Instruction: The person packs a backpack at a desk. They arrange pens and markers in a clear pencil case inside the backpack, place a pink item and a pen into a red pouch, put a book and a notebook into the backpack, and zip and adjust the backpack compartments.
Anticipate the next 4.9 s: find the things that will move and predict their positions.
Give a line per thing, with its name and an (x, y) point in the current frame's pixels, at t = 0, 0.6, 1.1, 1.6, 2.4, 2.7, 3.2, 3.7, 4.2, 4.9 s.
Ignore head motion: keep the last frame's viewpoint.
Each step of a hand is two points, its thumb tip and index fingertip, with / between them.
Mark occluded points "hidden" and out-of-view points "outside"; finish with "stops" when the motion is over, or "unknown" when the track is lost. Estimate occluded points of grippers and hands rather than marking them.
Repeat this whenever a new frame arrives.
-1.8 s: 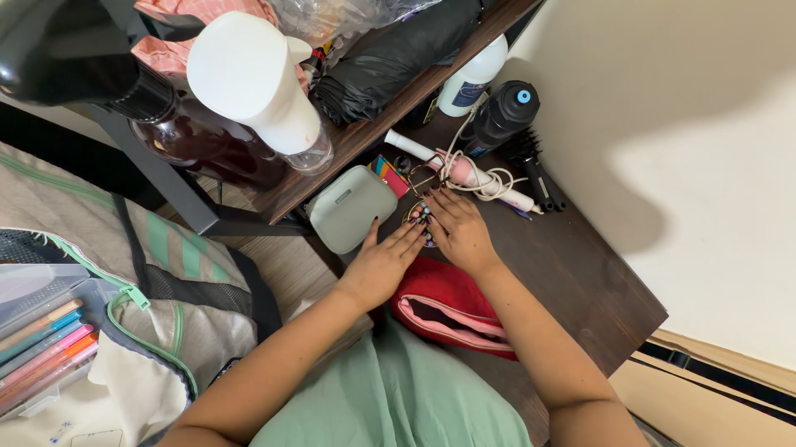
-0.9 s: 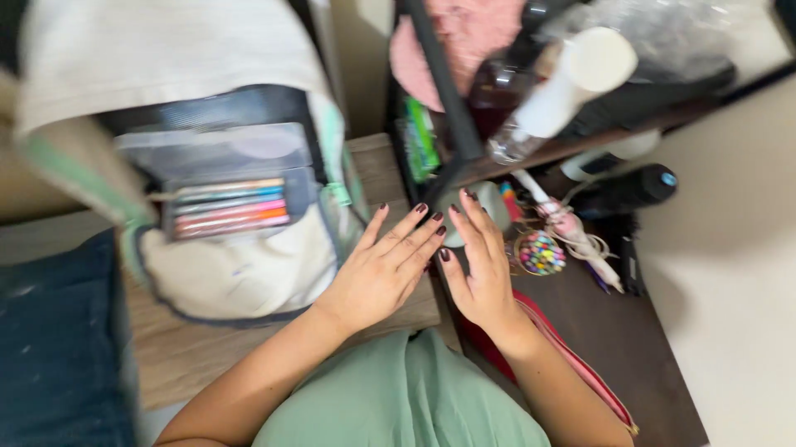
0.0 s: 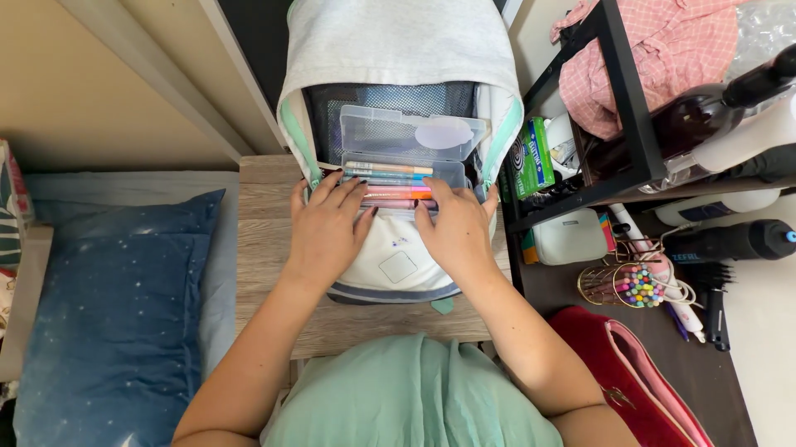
orange marker: (396, 195) (405, 204) (570, 287) (744, 334) (666, 299) hidden hidden hidden hidden hidden
left hand: (368, 212)/(361, 187) (398, 208)/(403, 194) (568, 299)/(588, 281) (637, 329)/(660, 322) (625, 325)/(644, 318) (621, 325)/(643, 317) (628, 317)/(659, 307) (504, 262)/(520, 230) (366, 232)/(360, 205) (391, 215)/(395, 195)
right hand: (419, 206)/(426, 181) (426, 213)/(429, 200) (596, 299)/(602, 282) (789, 353)/outside (691, 309)/(701, 303) (678, 312)/(689, 300) (683, 314)/(716, 287) (538, 262)/(550, 230) (418, 229)/(431, 194) (422, 216)/(420, 199)

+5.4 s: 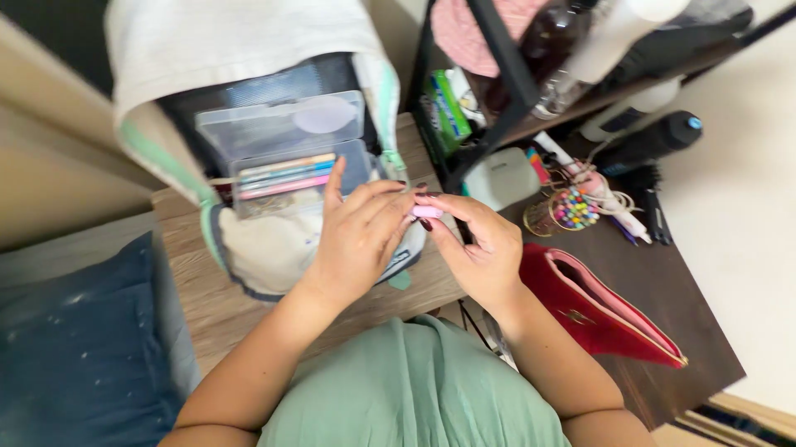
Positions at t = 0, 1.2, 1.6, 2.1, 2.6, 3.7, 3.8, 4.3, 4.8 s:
pale pink marker: (420, 211) (634, 206) (621, 202) hidden hidden hidden hidden hidden hidden
bright pink marker: (285, 187) (285, 187) (285, 187) (285, 187) (285, 187) (285, 187) (285, 187) (314, 183) (510, 227)
left hand: (410, 221)/(414, 197) (572, 237)/(590, 225) (569, 238)/(589, 224) (568, 237)/(590, 220) (534, 235)/(550, 199) (273, 228)/(259, 203) (274, 226)/(262, 199) (295, 195)/(290, 181) (509, 240)/(516, 221)
right hand: (430, 220)/(432, 198) (650, 206)/(659, 197) (634, 205)/(639, 200) (612, 215)/(623, 201) (553, 216)/(570, 175) (309, 205)/(318, 172) (312, 203)/(315, 169) (331, 189)/(325, 173) (545, 226)/(543, 207)

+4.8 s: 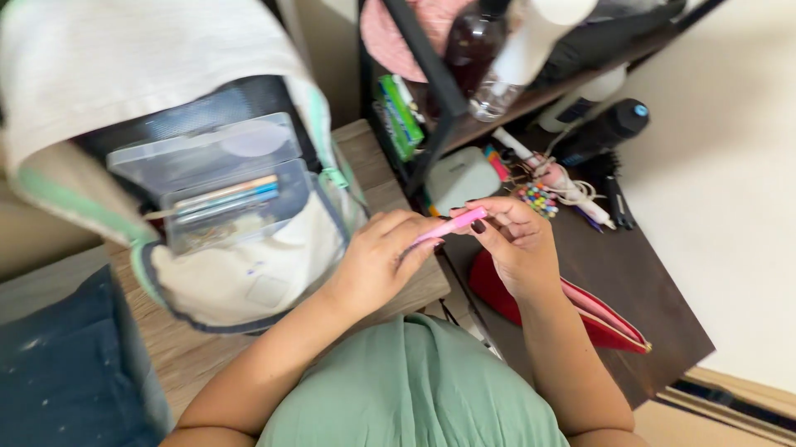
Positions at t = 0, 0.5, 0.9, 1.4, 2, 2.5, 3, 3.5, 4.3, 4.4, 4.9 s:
gold wire holder with markers: (532, 201) (532, 201) (532, 201) (532, 201) (528, 220) (521, 229) (523, 223) (510, 226) (543, 215) (540, 215) (532, 219)
bright pink marker: (446, 228) (637, 211) (590, 192) (584, 190) (573, 202) (554, 230) (582, 212) (546, 238) (577, 210) (572, 209) hidden
left hand: (435, 246)/(438, 226) (554, 230)/(564, 216) (534, 227)/(554, 214) unknown
right hand: (474, 225)/(470, 207) (684, 218)/(692, 211) (619, 191)/(626, 185) (610, 190)/(613, 182) (597, 202)/(604, 191) (578, 235)/(588, 207) (597, 206)/(594, 203) (543, 219)/(547, 219) (588, 204)/(584, 191) (581, 207)/(581, 185) (579, 191)/(564, 191)

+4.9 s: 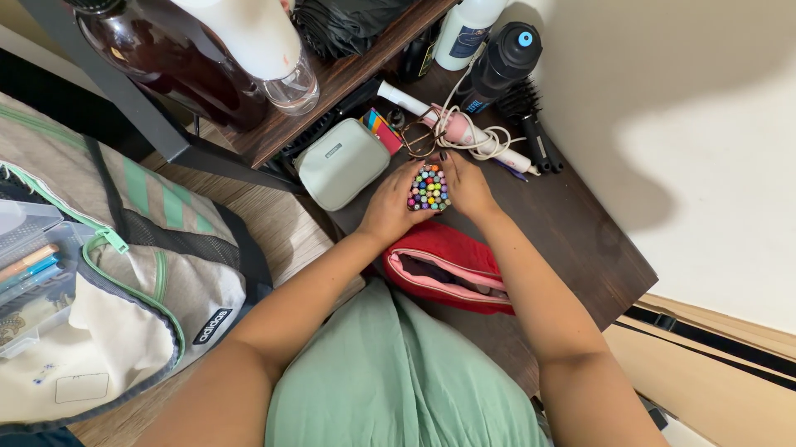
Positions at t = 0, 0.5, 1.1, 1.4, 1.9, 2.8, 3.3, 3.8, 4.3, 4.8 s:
gold wire holder with markers: (428, 187) (422, 186) (410, 193) (409, 193) (422, 200) (421, 185) stops
light blue marker: (30, 283) (30, 283) (30, 283) (30, 283) (30, 283) (30, 283) (30, 283) (30, 283) outside (373, 206)
left hand: (434, 214)/(421, 161) (426, 209)/(414, 155) (418, 210)/(403, 169) (419, 212)/(402, 172) (432, 214)/(417, 170) (400, 231)/(385, 176) outside outside outside (267, 267)/(248, 231)
right hand: (445, 155)/(436, 157) (414, 202)/(422, 155) (403, 207)/(410, 166) (408, 197)/(406, 168) (410, 210)/(402, 197) (408, 211)/(405, 159) (72, 344)/(10, 323) outside outside (366, 229)/(376, 209)

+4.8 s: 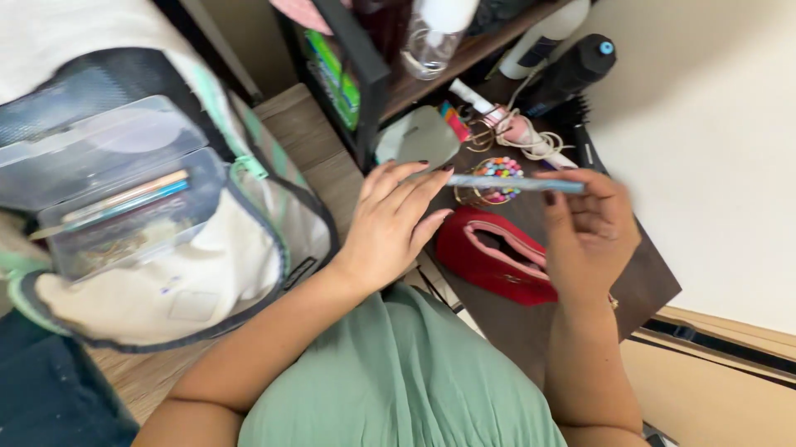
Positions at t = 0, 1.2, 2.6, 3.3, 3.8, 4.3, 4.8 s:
teal marker: (127, 207) (127, 207) (141, 220) (539, 167) (504, 175) hidden hidden
left hand: (439, 216)/(442, 179) (485, 194)/(491, 168) (100, 274)/(49, 242) (441, 221)/(445, 185) (481, 204)/(488, 180) (489, 207)/(491, 167) (477, 201)/(488, 175)
right hand: (549, 193)/(566, 176) (491, 207)/(499, 165) (120, 230)/(120, 218) (576, 163)/(593, 139) (527, 182)/(526, 160) (498, 203)/(498, 174) (496, 196)/(503, 158)

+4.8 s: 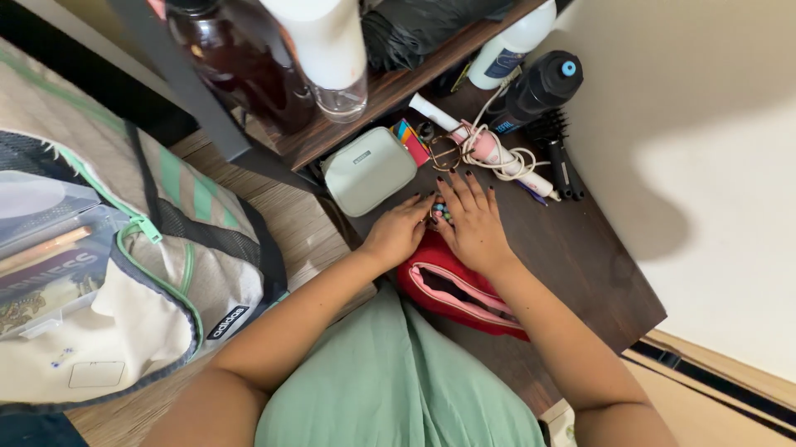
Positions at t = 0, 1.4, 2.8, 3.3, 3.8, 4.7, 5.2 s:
gold wire holder with markers: (440, 210) (232, 294) (442, 206) (461, 206) (487, 214) (325, 299) (261, 342)
peach marker: (45, 248) (18, 277) (499, 218) (528, 235) (571, 261) (401, 342) (382, 345)
left hand: (422, 226)/(432, 197) (29, 363)/outside (445, 233)/(438, 187) (452, 227)/(450, 186) (436, 196)/(453, 164) (325, 212)/(375, 202) (334, 330)/(294, 248)
right hand: (437, 221)/(441, 181) (19, 306)/(7, 296) (433, 226)/(447, 195) (448, 232)/(478, 209) (514, 254)/(565, 254) (319, 326)/(369, 340) (262, 353)/(321, 351)

